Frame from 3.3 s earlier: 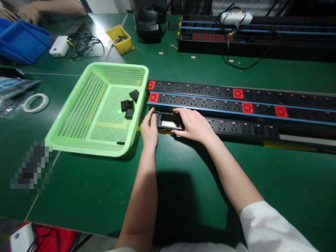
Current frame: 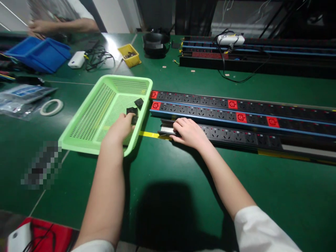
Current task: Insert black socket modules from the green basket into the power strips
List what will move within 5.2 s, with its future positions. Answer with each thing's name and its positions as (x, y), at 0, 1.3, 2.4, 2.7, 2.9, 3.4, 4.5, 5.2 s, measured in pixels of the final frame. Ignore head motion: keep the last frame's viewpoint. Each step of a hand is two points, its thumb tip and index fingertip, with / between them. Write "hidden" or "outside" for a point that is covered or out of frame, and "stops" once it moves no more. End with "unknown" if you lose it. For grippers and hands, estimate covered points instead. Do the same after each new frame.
black socket module: (134, 120) (156, 125) (156, 126) (155, 126) (156, 126) (155, 125) (159, 126) (172, 128)
left hand: (134, 125)/(134, 116) (161, 130)/(149, 126) (149, 121)/(152, 117) (152, 122)/(153, 117) (152, 122)/(154, 117) (155, 121)/(154, 117) (163, 125)/(156, 115) (170, 126)/(166, 127)
right hand: (172, 136)/(175, 130) (172, 136)/(175, 130) (172, 136)/(175, 130) (172, 136)/(175, 130) (172, 136)/(175, 130) (173, 137)/(172, 124) (174, 137)/(171, 117) (173, 137)/(170, 116)

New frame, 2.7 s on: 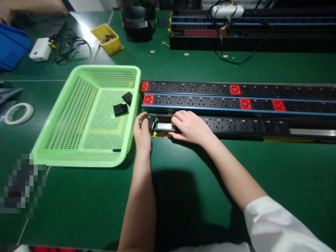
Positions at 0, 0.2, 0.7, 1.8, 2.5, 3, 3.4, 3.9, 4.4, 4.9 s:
black socket module: (151, 123) (151, 124) (150, 122) (154, 124) (171, 124) (173, 125) (173, 125) hidden hidden hidden
black socket module: (128, 98) (128, 98) (128, 98) (128, 98) (128, 98) (128, 98) (128, 98) (128, 98) (125, 107) (117, 109)
left hand: (146, 119)/(146, 113) (146, 119)/(148, 113) (149, 118)/(148, 113) (159, 121)/(150, 111) (168, 122)/(163, 123) (164, 121)/(164, 120) (134, 118)/(137, 117) (135, 102)/(126, 92) (132, 113)/(123, 109) (124, 115)/(109, 111)
right hand: (171, 133)/(174, 126) (171, 133)/(174, 126) (173, 134)/(170, 120) (173, 134)/(168, 112) (172, 134)/(167, 111) (173, 133)/(164, 116) (171, 134)/(166, 117) (172, 133)/(166, 124) stops

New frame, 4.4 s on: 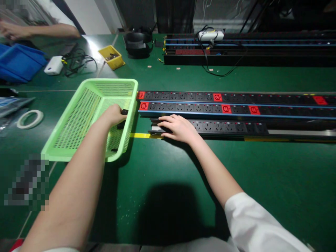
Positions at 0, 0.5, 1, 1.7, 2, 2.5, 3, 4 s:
black socket module: (123, 113) (116, 114) (148, 120) (143, 121) (143, 124) (144, 124) (146, 124) (153, 126)
left hand: (130, 118)/(121, 114) (122, 119)/(109, 116) (154, 131)/(139, 115) (145, 128)/(141, 117) (141, 122)/(141, 117) (142, 122)/(143, 117) (142, 122)/(145, 116) (154, 124)/(148, 125)
right hand: (163, 135)/(159, 127) (163, 134)/(159, 127) (163, 134)/(159, 127) (163, 134)/(159, 127) (163, 134)/(160, 128) (163, 135)/(162, 129) (163, 135)/(160, 123) (163, 134)/(160, 116)

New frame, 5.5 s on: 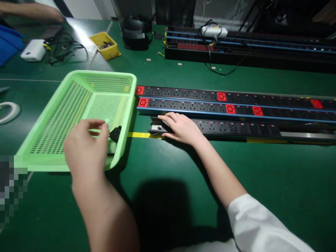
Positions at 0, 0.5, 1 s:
left hand: (108, 127)/(104, 124) (121, 141)/(117, 130) unknown

